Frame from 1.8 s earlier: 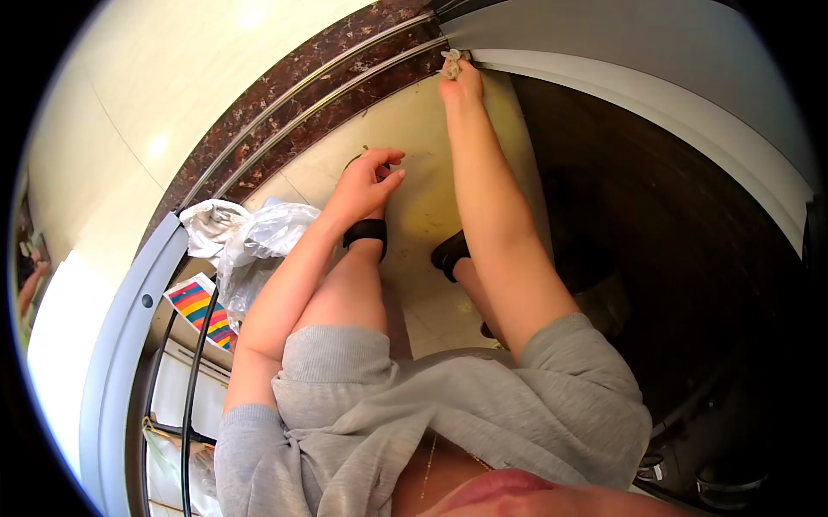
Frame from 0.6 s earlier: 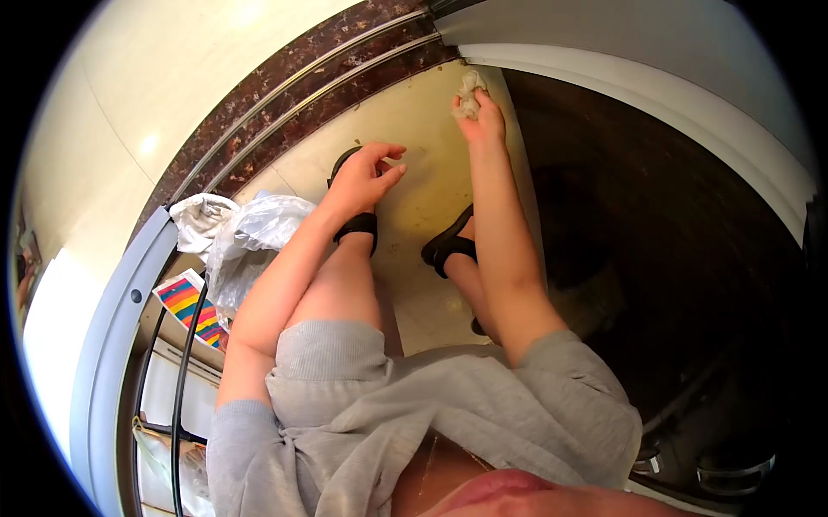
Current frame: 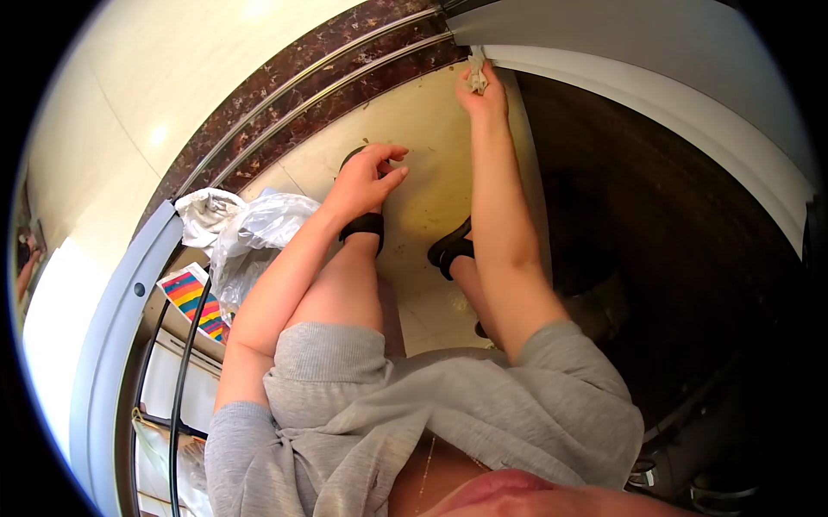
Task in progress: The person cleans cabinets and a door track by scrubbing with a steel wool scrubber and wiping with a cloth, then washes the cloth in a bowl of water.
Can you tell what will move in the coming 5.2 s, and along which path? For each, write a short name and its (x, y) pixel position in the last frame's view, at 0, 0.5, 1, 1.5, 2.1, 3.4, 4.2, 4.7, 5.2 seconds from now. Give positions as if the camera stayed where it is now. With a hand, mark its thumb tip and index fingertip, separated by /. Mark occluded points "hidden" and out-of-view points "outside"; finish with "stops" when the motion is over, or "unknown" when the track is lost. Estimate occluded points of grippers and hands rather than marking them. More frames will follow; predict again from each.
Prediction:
small off-white cleaning cloth: (476, 72) (476, 76) (473, 70) (482, 68) (481, 74) (491, 97) (473, 68) (472, 138) (475, 120)
left hand: (401, 170)/(402, 153) (403, 172)/(402, 154) (404, 172)/(403, 154) (403, 168)/(403, 151) (404, 170)/(404, 154) (407, 172)/(407, 154) (402, 170)/(402, 154) (469, 143)/(472, 116) (477, 114)/(470, 106)
right hand: (482, 64)/(479, 62) (479, 69)/(476, 64) (481, 62)/(479, 60) (484, 64)/(486, 61) (490, 61)/(489, 59) (500, 86)/(495, 81) (479, 60)/(480, 55) (485, 124)/(480, 117) (481, 134)/(495, 121)

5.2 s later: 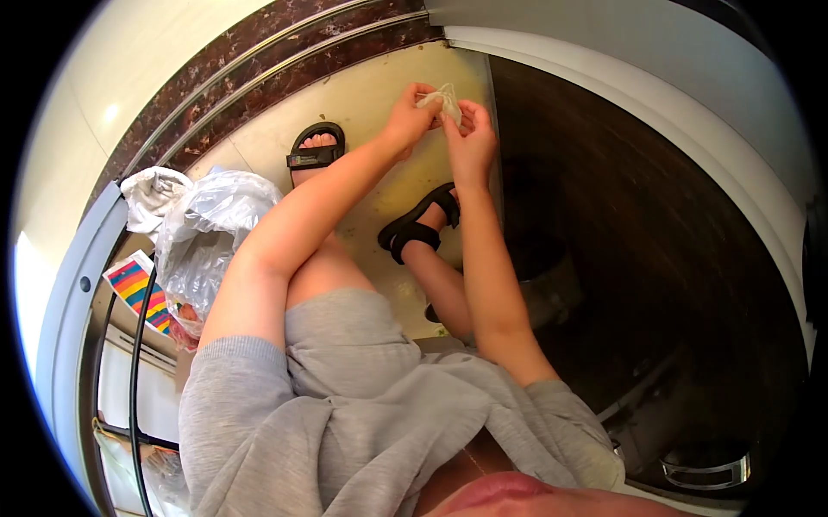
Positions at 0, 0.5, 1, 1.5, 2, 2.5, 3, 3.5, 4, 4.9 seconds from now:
small off-white cleaning cloth: (442, 101) (449, 47) (453, 50) (463, 53) (463, 53) (465, 54) (466, 53) (479, 62) (464, 53) (456, 50)
left hand: (445, 95)/(438, 87) (448, 46)/(435, 42) (461, 45)/(453, 41) (468, 52)/(460, 44) (471, 52)/(464, 47) (470, 53)/(463, 46) (466, 53)/(457, 45) (479, 61)/(472, 55) (467, 51)/(460, 43) (466, 48)/(458, 43)
right hand: (448, 115)/(463, 103) (465, 246)/(473, 213) (461, 246)/(462, 215) (452, 245)/(450, 216) (444, 259)/(442, 229) unknown

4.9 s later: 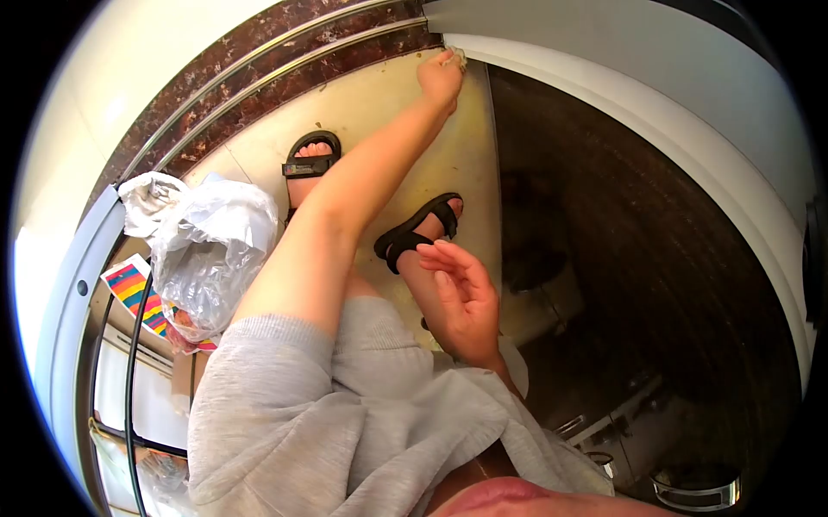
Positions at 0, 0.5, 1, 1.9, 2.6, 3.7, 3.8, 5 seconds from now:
small off-white cleaning cloth: (455, 58) (449, 59) (446, 53) (446, 43) (449, 77) (509, 410) (517, 434) (510, 470)
left hand: (465, 57)/(458, 51) (457, 59)/(451, 54) (453, 55)/(444, 52) (447, 46)/(445, 44) (451, 79)/(445, 72) (507, 428)/(505, 407) (507, 446)/(508, 427) (489, 478)/(511, 472)

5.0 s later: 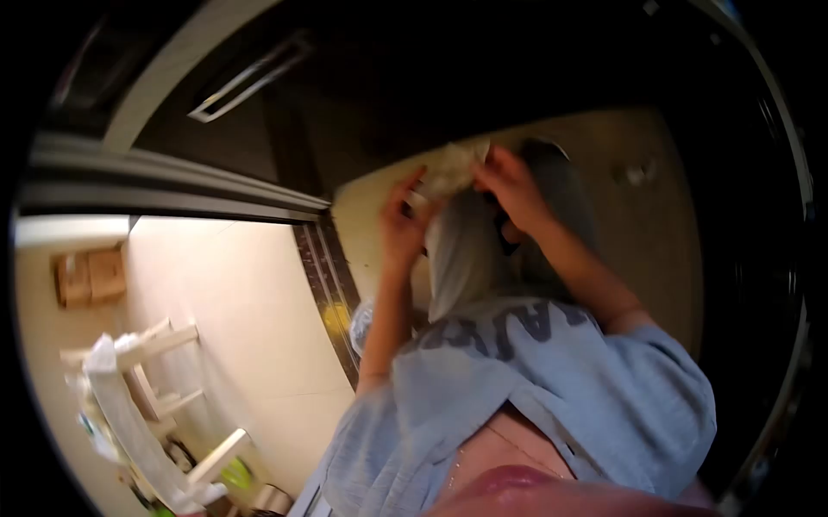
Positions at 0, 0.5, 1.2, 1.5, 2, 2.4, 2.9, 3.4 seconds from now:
small off-white cleaning cloth: (449, 171) (563, 131) (569, 154) (543, 159) (540, 168) (533, 169) (543, 170) (538, 177)
left hand: (439, 201)/(429, 177) (523, 127)/(523, 121) (548, 138)/(547, 142) (530, 173)/(527, 170) (538, 181)/(534, 183) (529, 177)/(526, 184) (530, 164)/(538, 170) (536, 178)/(529, 169)
right hand: (474, 171)/(469, 166) (618, 147)/(608, 145) (592, 165)/(588, 164) (556, 172)/(554, 163) (548, 169)/(545, 165) (536, 180)/(534, 177) (547, 167)/(544, 169) (570, 176)/(573, 176)

